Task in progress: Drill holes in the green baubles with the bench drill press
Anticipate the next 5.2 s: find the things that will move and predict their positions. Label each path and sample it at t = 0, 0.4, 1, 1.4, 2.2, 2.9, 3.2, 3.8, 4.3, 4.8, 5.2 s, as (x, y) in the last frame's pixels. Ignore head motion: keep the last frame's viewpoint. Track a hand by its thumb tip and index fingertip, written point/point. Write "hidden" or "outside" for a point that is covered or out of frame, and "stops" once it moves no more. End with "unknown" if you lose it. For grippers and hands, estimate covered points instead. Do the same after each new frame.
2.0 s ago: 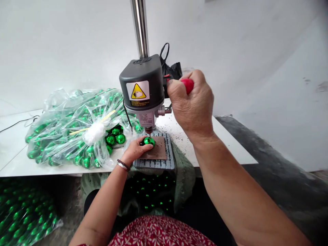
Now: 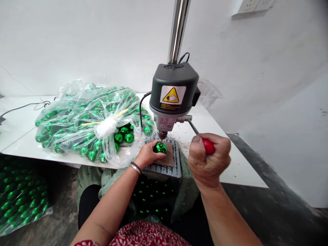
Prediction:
drill press lever with red knob: (207, 146) (202, 151) (221, 111) (221, 111) (220, 111) (217, 82) (218, 85) (217, 128) (209, 143) (201, 152) (220, 103)
shiny green bauble: (160, 149) (160, 149) (143, 170) hidden hidden hidden hidden hidden hidden hidden hidden
shiny green bauble: (129, 138) (129, 138) (129, 138) (130, 136) (149, 151) (156, 146) (160, 148) (160, 149) (160, 149) (160, 149) (157, 158)
left hand: (164, 156)/(162, 142) (164, 156)/(162, 143) (144, 173)/(145, 157) (129, 140)/(132, 132) (151, 156)/(150, 143) (161, 149)/(158, 143) (164, 153)/(160, 141) (164, 154)/(162, 144) (164, 154)/(162, 145) (164, 154)/(162, 144) (158, 166)/(157, 153)
right hand: (194, 137)/(197, 137) (192, 143)/(194, 142) (203, 104)/(209, 110) (203, 102)/(209, 109) (204, 100)/(210, 107) (204, 73)/(211, 89) (204, 76)/(211, 91) (202, 120)/(206, 127) (197, 136)/(197, 137) (193, 144)/(195, 142) (203, 94)/(209, 102)

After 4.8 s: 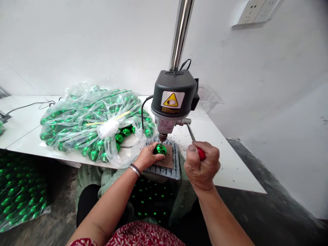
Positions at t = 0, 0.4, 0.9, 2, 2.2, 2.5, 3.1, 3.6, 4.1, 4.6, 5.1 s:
drill press lever with red knob: (199, 153) (217, 108) (218, 109) (218, 101) (217, 93) (218, 92) (221, 102) (214, 132) (208, 145) (218, 113) (219, 108)
shiny green bauble: (160, 150) (157, 159) hidden hidden hidden hidden hidden hidden hidden hidden hidden
shiny green bauble: (119, 138) (119, 138) hidden (151, 147) (154, 146) (159, 148) (161, 149) (161, 150) (161, 150) (160, 150) (135, 182)
left hand: (164, 156)/(162, 146) (158, 167)/(158, 154) (121, 140)/(123, 137) (153, 149)/(149, 140) (158, 151)/(153, 140) (161, 154)/(159, 142) (164, 157)/(163, 144) (164, 157)/(162, 144) (163, 157)/(161, 143) (163, 158)/(161, 146) (137, 169)/(138, 155)
right hand: (192, 146)/(193, 144) (201, 99)/(207, 107) (201, 101)/(208, 107) (203, 93)/(208, 103) (205, 83)/(212, 98) (203, 84)/(213, 98) (206, 94)/(213, 106) (201, 126)/(204, 132) (196, 137)/(197, 138) (202, 111)/(205, 117) (200, 102)/(208, 107)

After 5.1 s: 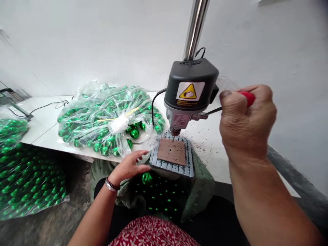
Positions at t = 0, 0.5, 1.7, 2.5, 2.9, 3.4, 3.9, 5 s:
drill press lever with red knob: (247, 98) (248, 99) (242, 76) (245, 76) (245, 77) (249, 93) (240, 125) (247, 95)
shiny green bauble: (135, 134) (139, 133) (169, 142) (167, 143) (170, 145) stops
left hand: (148, 165)/(149, 152) (141, 137)/(140, 129) (174, 146)/(168, 140) (171, 146)/(169, 140) (175, 151)/(172, 139) (177, 153)/(173, 140) stops
right hand: (221, 93)/(231, 98) (229, 91)/(231, 98) (226, 67)/(234, 84) (227, 68)/(239, 85) (227, 67)/(239, 84) (228, 87)/(237, 99) (225, 119)/(228, 126) (225, 94)/(230, 104)

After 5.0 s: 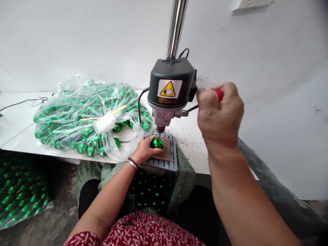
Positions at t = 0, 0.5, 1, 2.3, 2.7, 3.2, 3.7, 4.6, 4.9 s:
drill press lever with red knob: (217, 95) (219, 91) (218, 92) (217, 90) (218, 91) (215, 90) (216, 91) (208, 130) (202, 138)
shiny green bauble: (116, 143) (116, 143) (119, 141) (156, 143) (157, 142) (155, 140) (158, 144) stops
left hand: (162, 152)/(159, 139) (132, 151)/(133, 143) (120, 146)/(119, 135) (159, 149)/(158, 139) (161, 148)/(159, 137) (159, 144)/(157, 138) (162, 151)/(161, 137) stops
right hand: (200, 93)/(204, 103) (204, 86)/(207, 95) (203, 84)/(208, 95) (208, 79)/(209, 94) (212, 77)/(209, 94) (202, 81)/(212, 93) (205, 82)/(208, 92) (196, 123)/(198, 127) (191, 132)/(193, 133)

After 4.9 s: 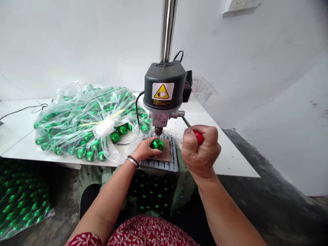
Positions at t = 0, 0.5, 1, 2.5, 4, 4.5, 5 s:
drill press lever with red knob: (197, 137) (206, 100) (208, 100) (208, 103) (206, 103) (206, 104) (203, 122)
shiny green bauble: (115, 137) (115, 137) (115, 137) (129, 135) (155, 142) (157, 146) (157, 146)
left hand: (161, 153)/(159, 140) (159, 156)/(157, 142) (125, 147)/(127, 141) (131, 137)/(130, 131) (158, 145)/(156, 138) (159, 151)/(156, 138) (160, 151)/(157, 140)
right hand: (186, 133)/(188, 134) (192, 95)/(197, 101) (191, 95)/(198, 100) (192, 99)/(199, 103) (197, 97)/(196, 102) (195, 95)/(196, 103) (191, 115)/(196, 120)

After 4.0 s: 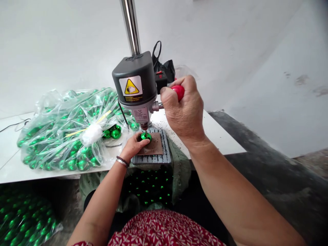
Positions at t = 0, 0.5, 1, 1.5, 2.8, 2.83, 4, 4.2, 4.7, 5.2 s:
drill press lever with red knob: (177, 92) (177, 92) (178, 111) (176, 127) (179, 88) stops
shiny green bauble: (116, 133) (116, 133) (116, 133) (116, 133) (112, 136) (112, 135) (140, 142) (142, 141) (147, 141) (144, 139)
left hand: (149, 140)/(146, 134) (151, 146)/(147, 134) (152, 146)/(148, 136) (152, 146)/(147, 136) (115, 140)/(113, 134) (114, 139)/(112, 132) (145, 147)/(141, 137) (147, 147)/(144, 135) (151, 145)/(148, 135) (146, 140)/(145, 133)
right hand: (166, 87)/(169, 93) (164, 85)/(170, 93) (166, 106)/(172, 111) (166, 121)/(168, 123) (163, 87)/(171, 89) (163, 88)/(171, 89) (162, 85)/(171, 90) (163, 83)/(170, 90) stops

